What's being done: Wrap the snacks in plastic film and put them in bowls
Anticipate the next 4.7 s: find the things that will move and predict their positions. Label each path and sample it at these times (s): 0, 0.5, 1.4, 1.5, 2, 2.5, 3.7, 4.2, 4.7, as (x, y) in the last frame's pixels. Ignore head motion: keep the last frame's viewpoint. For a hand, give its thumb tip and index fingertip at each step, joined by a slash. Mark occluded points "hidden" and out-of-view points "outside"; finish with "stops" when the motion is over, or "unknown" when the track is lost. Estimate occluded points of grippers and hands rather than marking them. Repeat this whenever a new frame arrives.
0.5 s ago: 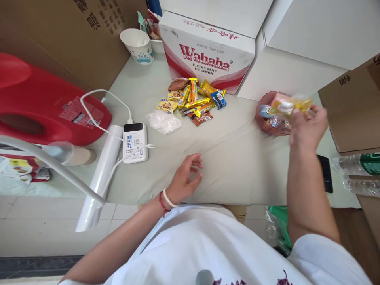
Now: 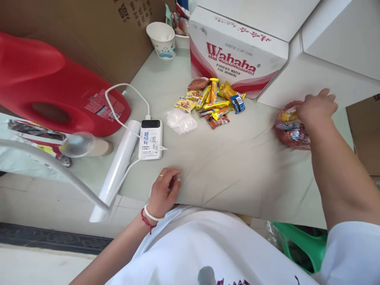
clear plastic film sheet: hidden (186, 119) (231, 173) (230, 175) (223, 168) (223, 164) (214, 176) (219, 174) (220, 164)
left hand: (179, 180)/(182, 174) (185, 172)/(192, 172) (226, 174)/(220, 170) (228, 174)/(222, 172) (214, 159)/(209, 160) (211, 157)/(205, 157) (202, 177)/(200, 173) (219, 167)/(213, 174) (215, 158)/(212, 168)
right hand: (294, 98)/(301, 104) (195, 127)/(194, 128) (239, 167)/(238, 173) (240, 168)/(239, 174) (239, 179)/(240, 183) (240, 167)/(238, 167) (228, 173)/(226, 176) (228, 178)/(228, 179) (233, 171)/(233, 173)

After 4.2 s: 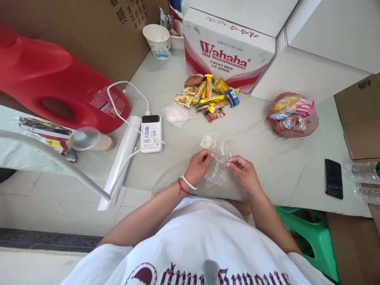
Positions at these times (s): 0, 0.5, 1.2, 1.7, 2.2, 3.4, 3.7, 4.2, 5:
clear plastic film sheet: (217, 161) (219, 152) (213, 160) (227, 154) (235, 157) (219, 131) (222, 129) (228, 154) (221, 166)
left hand: (217, 154)/(213, 162) (214, 146)/(211, 157) (195, 155)/(193, 162) (192, 155)/(194, 152) (231, 149)/(225, 151) (208, 137)/(210, 135) (208, 143)/(210, 133) (209, 156)/(208, 140) (205, 161)/(209, 149)
right hand: (226, 164)/(227, 166) (231, 157)/(231, 160) (227, 150)/(228, 146) (242, 138)/(242, 140) (254, 141)/(254, 143) (232, 122)/(232, 107) (233, 137)/(230, 136) (239, 182)/(229, 176) (228, 146)/(221, 142)

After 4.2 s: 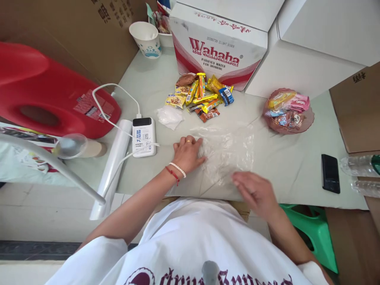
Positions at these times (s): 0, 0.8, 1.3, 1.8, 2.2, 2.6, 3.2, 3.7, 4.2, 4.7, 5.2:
clear plastic film sheet: (224, 154) (217, 167) (218, 164) (218, 164) (218, 164) (218, 164) (208, 166) (213, 152) (212, 152) (217, 155) (215, 157)
bunch of yellow snack bars: (206, 103) (206, 103) (206, 103) (196, 100) (200, 95) (207, 155) (211, 156) (211, 156) (214, 156) (211, 154) (210, 156)
left hand: (205, 157)/(203, 141) (201, 162)/(204, 150) (201, 165)/(203, 152) (200, 165)/(203, 152) (200, 164)/(202, 150) (192, 163)/(192, 149) (177, 191)/(182, 183) (183, 137)/(185, 138) (206, 161)/(213, 155) (195, 161)/(203, 162) (195, 156)/(196, 156)
right hand: (235, 184)/(224, 177) (223, 146)/(216, 142) (212, 107)/(210, 100) (203, 106)/(202, 96) (204, 104)/(205, 95) (215, 164)/(210, 155) (224, 199)/(217, 191) (236, 150)/(235, 152) (215, 132)/(214, 128) (217, 165)/(205, 161) (214, 167)/(202, 163)

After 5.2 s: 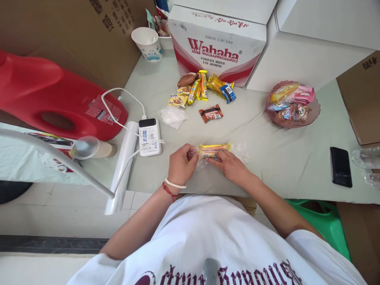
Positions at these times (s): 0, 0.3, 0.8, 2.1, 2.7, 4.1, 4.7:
clear plastic film sheet: (218, 154) (223, 153) (222, 152) (299, 100) (304, 103) stops
bunch of yellow snack bars: (214, 153) (219, 153) (221, 152) (299, 100) (304, 103) stops
clear plastic film sheet: hidden hidden hidden hidden (173, 116) (226, 157) (219, 153)
left hand: (199, 153)/(200, 154) (212, 153)/(219, 149) (213, 150)/(217, 146) (191, 165)/(190, 160) (186, 163)/(189, 162) (214, 137)/(212, 150) (206, 143)/(215, 140)
right hand: (218, 164)/(206, 161) (227, 156)/(222, 147) (229, 148)/(227, 148) (305, 105)/(307, 107) (184, 115)/(184, 114) (241, 157)/(239, 149) (225, 151)/(227, 152)

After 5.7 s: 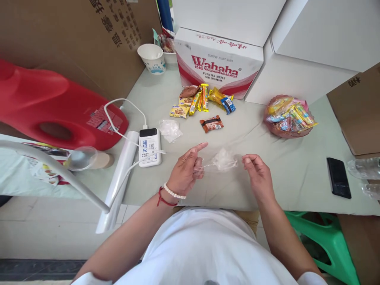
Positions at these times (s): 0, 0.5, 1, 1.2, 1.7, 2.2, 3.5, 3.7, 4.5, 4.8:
clear plastic film sheet: (223, 161) (210, 171) (214, 165) (210, 158) (216, 158) (217, 153) (210, 164) stops
orange and black snack packet: (211, 123) (211, 123) (211, 123) (211, 123) (211, 123) (211, 123) (189, 80) (184, 87) (215, 163) (234, 143)
reddish-brown snack packet: (189, 92) (189, 92) (189, 92) (189, 92) (189, 92) (189, 92) (189, 92) (185, 95) (210, 165) (211, 160)
left hand: (200, 147)/(208, 144) (191, 145)/(201, 144) (187, 142)/(199, 141) (183, 140)/(183, 138) (208, 151)/(204, 159) (192, 163)/(193, 154) (197, 190)/(198, 158) (197, 190)/(198, 158) (197, 187)/(197, 156) (193, 187)/(192, 158)
right hand: (246, 161)/(242, 162) (239, 157)/(239, 157) (223, 164)/(224, 165) (242, 159)/(243, 160) (232, 156)/(233, 159) (246, 151)/(248, 149) (186, 89)/(195, 83) (180, 95)/(189, 83) (221, 169)/(214, 155) (229, 154)/(230, 140)

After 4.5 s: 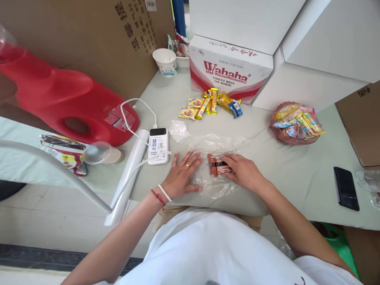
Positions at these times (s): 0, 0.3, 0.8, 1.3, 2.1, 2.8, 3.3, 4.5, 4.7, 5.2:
clear plastic film sheet: (215, 166) (215, 166) (215, 166) (215, 166) (220, 157) (223, 157) (220, 161) (220, 163) (217, 161) hidden
orange and black snack packet: (220, 165) (241, 146) (220, 160) (229, 144) (232, 124) stops
reddish-brown snack packet: (216, 166) (219, 162) (219, 162) (219, 162) (219, 162) (216, 161) (213, 160) (223, 164) (224, 163) hidden
left hand: (201, 187)/(203, 157) (198, 188)/(199, 159) (190, 183)/(193, 161) (186, 190)/(198, 178) (191, 158)/(192, 159) (204, 154)/(203, 147) (200, 157)/(201, 149) (215, 161)/(208, 159) (218, 165)/(219, 160) (218, 181)/(220, 172)
right hand: (227, 171)/(220, 157) (235, 156)/(237, 143) (222, 167)/(218, 152) (226, 150)/(227, 137) (250, 160)/(247, 163) (219, 138)/(219, 135) (219, 173)/(210, 172) (231, 164)/(228, 162) (219, 163)/(215, 156) unknown

